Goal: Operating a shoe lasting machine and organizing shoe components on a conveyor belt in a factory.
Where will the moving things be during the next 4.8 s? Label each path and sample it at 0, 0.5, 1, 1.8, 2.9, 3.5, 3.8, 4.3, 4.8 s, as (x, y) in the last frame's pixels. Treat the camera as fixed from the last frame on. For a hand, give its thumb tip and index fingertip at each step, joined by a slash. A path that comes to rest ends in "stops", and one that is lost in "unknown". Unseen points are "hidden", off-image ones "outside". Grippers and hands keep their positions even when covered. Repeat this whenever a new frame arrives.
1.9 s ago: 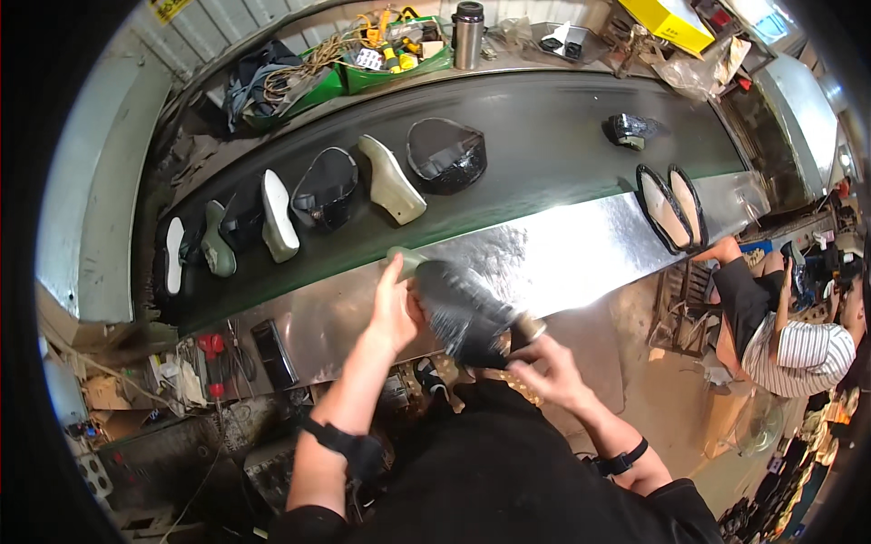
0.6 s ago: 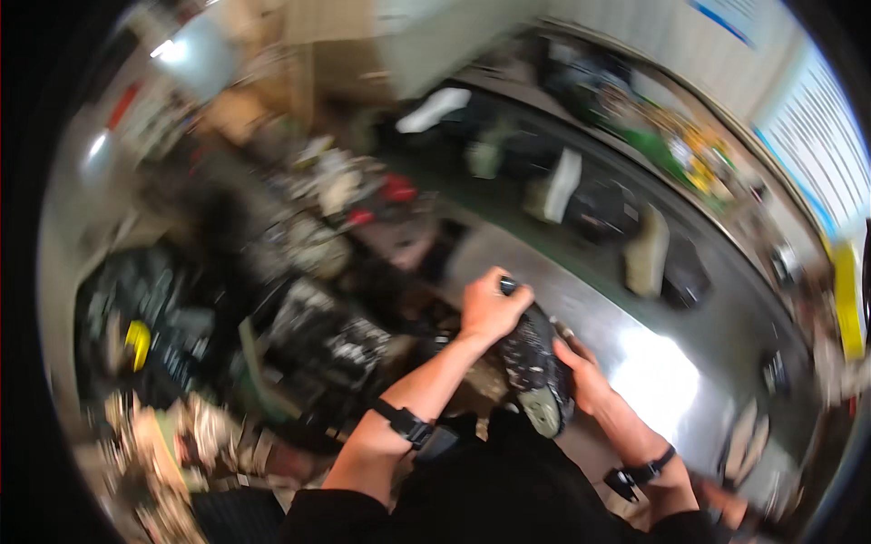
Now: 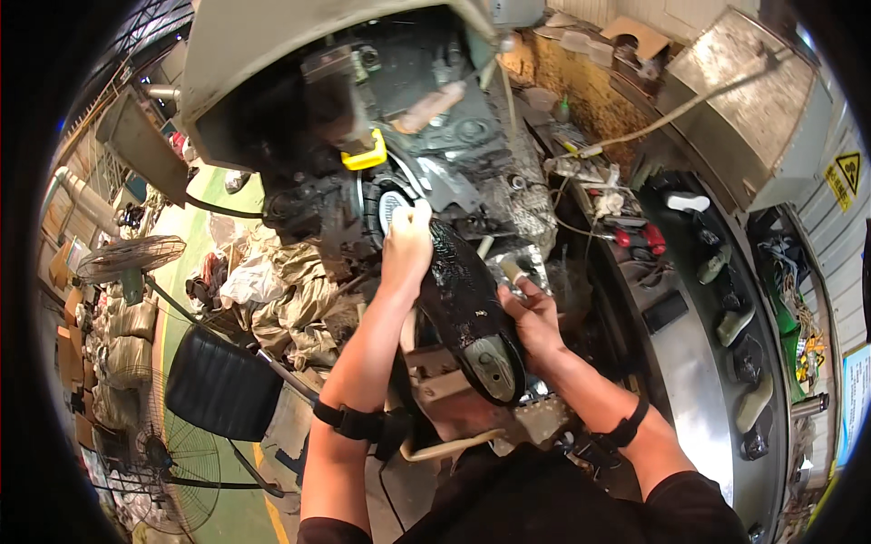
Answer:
black shoe upper: (460, 299) (394, 232) (402, 228) (406, 233) (409, 236) (409, 236) (409, 236) (409, 236) hidden
green shoe last: (489, 363) (407, 288) (414, 283) (419, 287) (416, 283) (416, 283) (416, 283) (416, 283) hidden
black shoe on a last: hidden hidden hidden hidden hidden hidden (267, 411) (511, 400) (724, 491)
left hand: (425, 204)/(424, 221) (378, 256)/(398, 256) (384, 257)/(397, 267) (388, 266)/(405, 274) (399, 391)/(396, 373) (403, 426)/(408, 416) (250, 416)/(270, 363) (480, 393)/(502, 318) (664, 443)/(679, 419)
right hand: (501, 288)/(500, 273) (442, 246)/(454, 238) (443, 241)/(457, 233) (445, 244)/(458, 237) (479, 289)/(472, 282) (467, 291)/(459, 280) (464, 291)/(459, 278) (499, 364)/(526, 272) (745, 498)/(754, 498)

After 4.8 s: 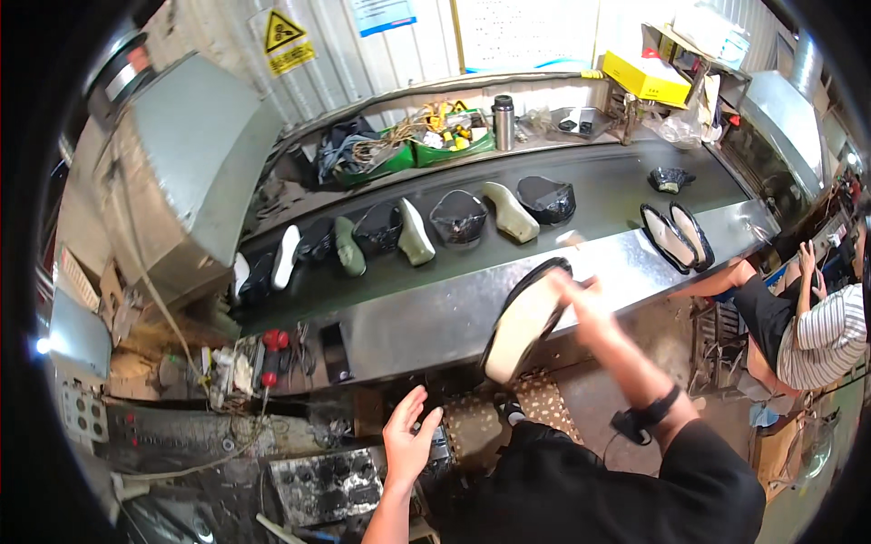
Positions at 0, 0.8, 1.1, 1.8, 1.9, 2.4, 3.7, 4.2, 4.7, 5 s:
black shoe on a last: (527, 321) (625, 183) stops
black shoe upper: (547, 200) (567, 196) (593, 266) (540, 276) (537, 281) (472, 312) (331, 507) outside outside outside
green shoe last: (510, 214) (510, 214) (521, 211) (469, 322) (474, 315) (496, 344) (363, 520) outside outside outside
left hand: (436, 414)/(415, 389) (510, 262)/(498, 254) (544, 223)/(506, 225) (489, 327)/(457, 321) (477, 305)/(457, 303) (453, 285)/(451, 289) (261, 512)/(271, 514) outside outside outside
right hand: (550, 279)/(561, 253) (592, 203)/(612, 200) (625, 302)/(624, 297) (588, 300)/(573, 303) (581, 305)/(569, 305) (507, 374)/(508, 355) (322, 481)/(313, 468) outside outside outside/(257, 541)

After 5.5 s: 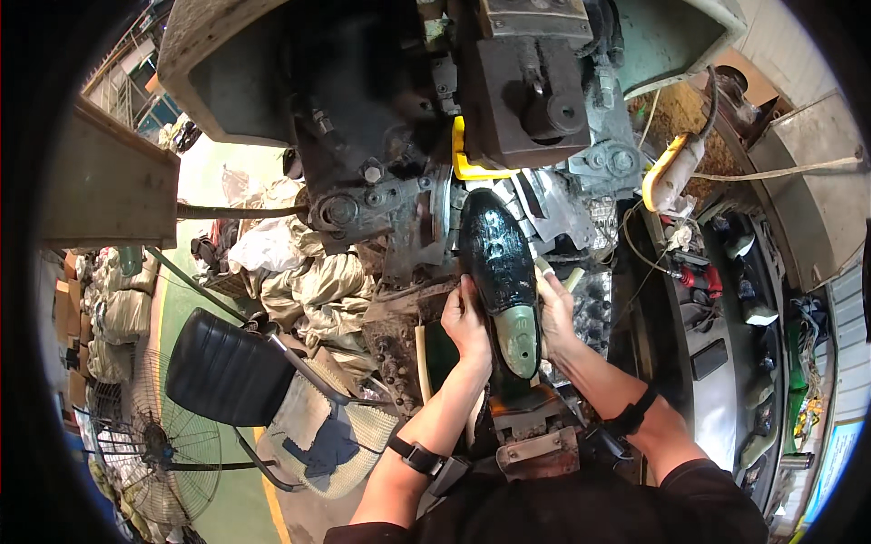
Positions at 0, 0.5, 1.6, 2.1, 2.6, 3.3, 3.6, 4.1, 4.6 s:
black shoe upper: hidden hidden (370, 455) (625, 430) (727, 451) outside stops
green shoe last: hidden hidden (436, 494) (650, 494) (727, 481) outside stops
black shoe upper: (762, 465) (762, 465) (762, 465) (762, 465) (762, 465) (762, 465) (764, 507) (729, 530) (715, 509)
green shoe last: (767, 438) (767, 438) (767, 438) (767, 438) (767, 438) (767, 438) (761, 477) (757, 500) (753, 480)
left hand: (463, 279)/(482, 286) (417, 415)/(413, 410) (317, 433)/(318, 400) (596, 348)/(612, 338) (737, 413)/(729, 416) (721, 470)/(721, 461) (727, 494)/(744, 461) (706, 502)/(710, 511) (726, 483)/(717, 488)
right hand: (537, 269)/(530, 261) (618, 362)/(614, 365) (539, 491)/(534, 439) (612, 528)/(709, 483) (720, 497)/(738, 484) outside (742, 513)/(724, 535) outside (664, 534)/(682, 522)

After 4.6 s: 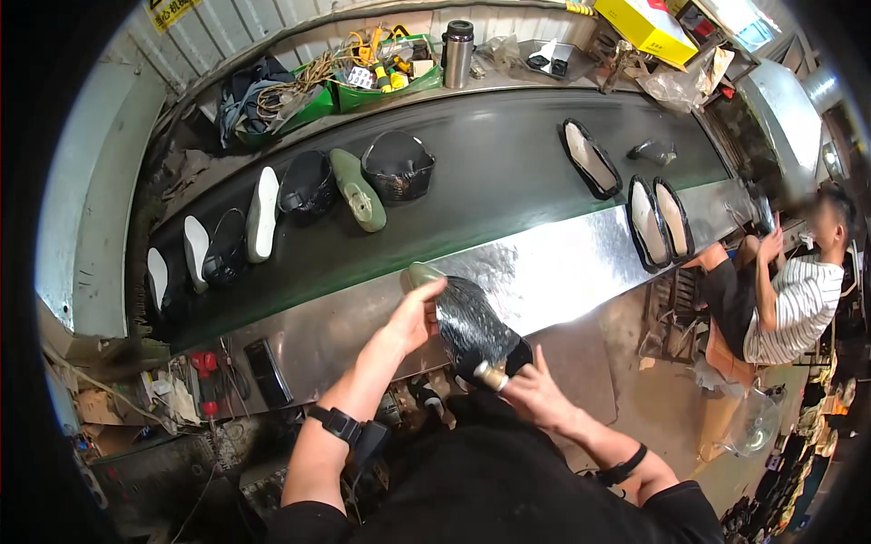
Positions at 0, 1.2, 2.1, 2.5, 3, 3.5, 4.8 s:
black shoe upper: (476, 329) (413, 366) outside outside outside outside outside
green shoe last: (422, 277) (461, 399) outside outside outside outside outside
left hand: (442, 282)/(453, 291) (372, 323)/(361, 327) outside outside outside outside outside
right hand: (509, 398)/(493, 378) (439, 353)/(448, 325) outside outside outside outside outside

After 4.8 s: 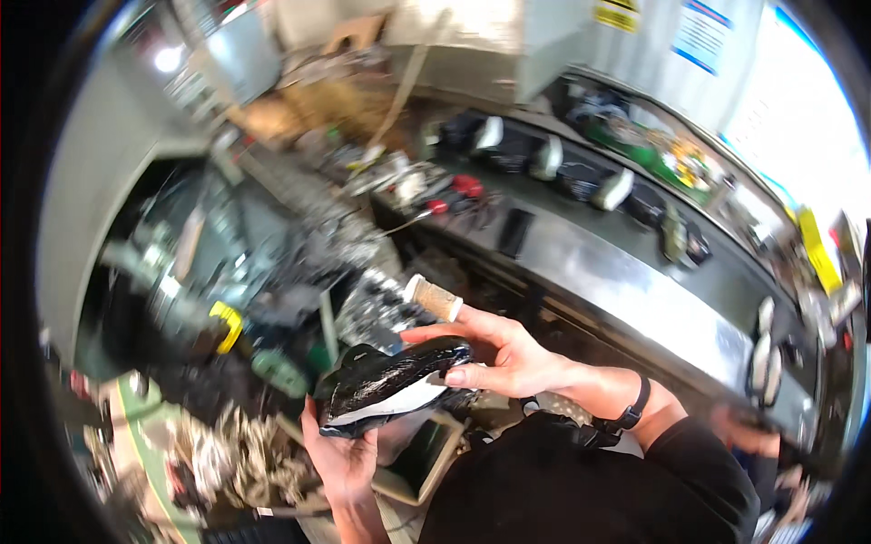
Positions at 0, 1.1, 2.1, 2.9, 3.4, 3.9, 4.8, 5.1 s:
black shoe upper: (392, 381) (769, 270) stops
green shoe last: (395, 400) (768, 266) stops
black shoe upper: (697, 246) (698, 263) (642, 318) (631, 317) (592, 302) (328, 359) (259, 337) (263, 340)
green shoe last: (672, 234) (695, 237) (654, 247) (659, 324) (628, 321) (374, 399) (278, 374) (285, 376)
left hand: (305, 400)/(332, 380) (680, 266)/(665, 247) (645, 260)/(644, 281) (635, 287)/(618, 277) (578, 248)/(564, 249) (251, 334)/(268, 330) (260, 369)/(274, 369) (266, 374)/(283, 373)
right hand: (450, 384)/(427, 293) (714, 274)/(723, 295) (657, 353)/(664, 340) (635, 353)/(654, 330) (614, 286)/(605, 283) (359, 333)/(355, 325) (289, 322)/(295, 311) (293, 324)/(298, 313)

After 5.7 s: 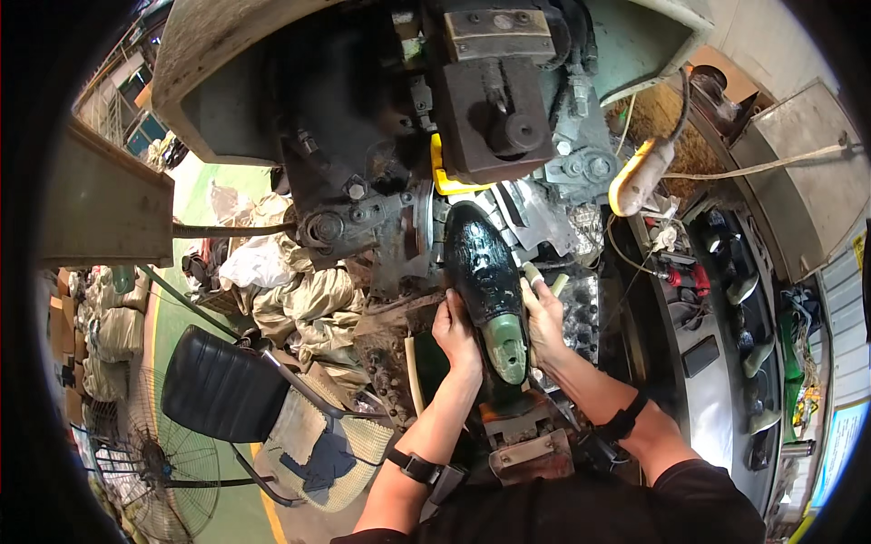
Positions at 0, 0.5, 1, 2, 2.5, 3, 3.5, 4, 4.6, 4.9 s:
black shoe upper: hidden hidden (374, 456) (734, 485) (740, 522) stops
green shoe last: hidden hidden (440, 476) (703, 525) (741, 520) stops
black shoe upper: (766, 431) (766, 431) (766, 431) (766, 431) (766, 431) (777, 477) (748, 504) (715, 487) (705, 480) (708, 477)
green shoe last: (762, 420) (762, 420) (762, 420) (762, 420) (762, 420) (768, 439) (745, 471) (740, 462) (696, 501) (699, 500)
left hand: (446, 291)/(469, 297) (479, 399)/(458, 398) (348, 436)/(335, 418) (699, 431)/(701, 410) (731, 453)/(733, 445) (742, 455)/(754, 433) (706, 495)/(712, 503) (726, 469)/(718, 470) (721, 459)/(718, 446) (717, 460)/(716, 446)
right hand: (523, 281)/(518, 269) (581, 305)/(576, 290) (552, 444)/(554, 385) (734, 507)/(730, 500) (736, 532)/outside (761, 497)/(755, 506) (715, 538)/(708, 527) (670, 515)/(684, 503) (674, 503)/(691, 504) (672, 502)/(693, 498)

